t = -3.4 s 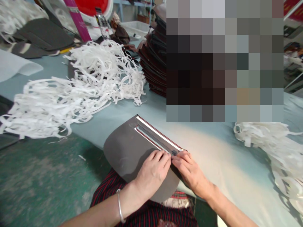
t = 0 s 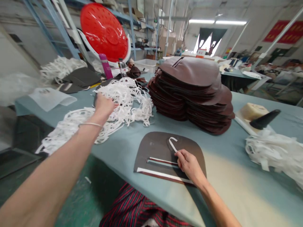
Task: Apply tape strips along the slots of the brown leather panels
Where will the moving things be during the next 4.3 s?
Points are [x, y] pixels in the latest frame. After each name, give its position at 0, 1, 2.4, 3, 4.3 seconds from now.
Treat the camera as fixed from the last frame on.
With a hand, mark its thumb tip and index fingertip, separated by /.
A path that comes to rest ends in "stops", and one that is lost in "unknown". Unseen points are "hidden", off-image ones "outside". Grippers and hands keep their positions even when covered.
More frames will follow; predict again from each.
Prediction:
brown leather panel with slot: [169, 156] [169, 156] [169, 156] [169, 156] [158, 150]
white tape strip: [173, 144] [163, 173] [159, 170] [163, 170] [154, 159]
left hand: [117, 101]/[120, 101] [143, 165]/[140, 170] [138, 164]/[140, 164] [146, 179]/[151, 165] [141, 159]/[142, 152]
right hand: [178, 153]/[176, 158] [186, 180]/[190, 189] [189, 179]/[190, 185] [190, 181]/[191, 184] [172, 163]/[171, 167]

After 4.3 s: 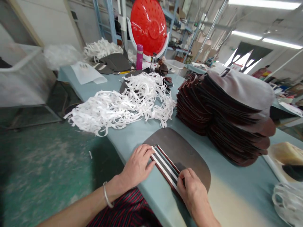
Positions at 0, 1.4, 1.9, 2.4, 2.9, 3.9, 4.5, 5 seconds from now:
white tape strip: [165, 165] [163, 162] [178, 183] [219, 179] [170, 176] [170, 171] stops
left hand: [153, 160]/[156, 153] [150, 159]/[155, 156] [148, 163]/[153, 162] [148, 164]/[152, 162] [171, 174]/[172, 167] [151, 152]/[150, 154] [151, 151]/[150, 154] [151, 157]/[154, 154]
right hand: [182, 177]/[181, 181] [165, 165]/[162, 164] [161, 160]/[157, 160] [232, 170]/[230, 177] [178, 183]/[174, 182] [190, 192]/[190, 199] [191, 192]/[190, 199] [195, 196]/[194, 201]

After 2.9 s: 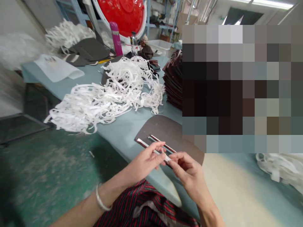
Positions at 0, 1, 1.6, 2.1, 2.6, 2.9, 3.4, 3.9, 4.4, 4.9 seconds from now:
brown leather panel with slot: [169, 140] [169, 140] [169, 140] [169, 140] [169, 140] [169, 140] [170, 141] [171, 142] [171, 146] [171, 145]
white tape strip: [164, 156] [166, 153] [167, 153] [168, 153] [166, 152] [165, 151] [162, 151] [160, 150] [171, 158] [161, 154]
left hand: [164, 154]/[166, 148] [145, 139]/[144, 141] [144, 138]/[144, 141] [145, 143]/[148, 140] [152, 157]/[157, 146] [161, 167]/[166, 151] [152, 149]/[155, 143] [149, 149]/[150, 142] [144, 147]/[150, 136] [148, 149]/[151, 140]
right hand: [171, 161]/[168, 160] [186, 166]/[186, 172] [186, 166]/[187, 171] [190, 168]/[189, 172] [191, 169]/[189, 171] [189, 167]/[183, 161] [181, 157]/[177, 160] [178, 155]/[177, 158] [152, 144]/[147, 140] [181, 174]/[174, 164]

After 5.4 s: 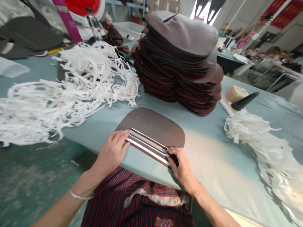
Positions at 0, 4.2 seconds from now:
brown leather panel with slot: [151, 134] [187, 53]

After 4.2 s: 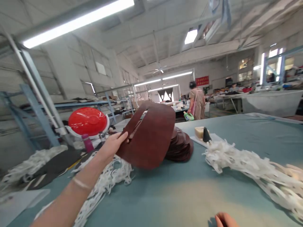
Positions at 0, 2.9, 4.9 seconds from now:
brown leather panel with slot: [148, 134] [139, 133] [139, 133]
bunch of wide off-white backing strips: [251, 167] hidden [43, 168]

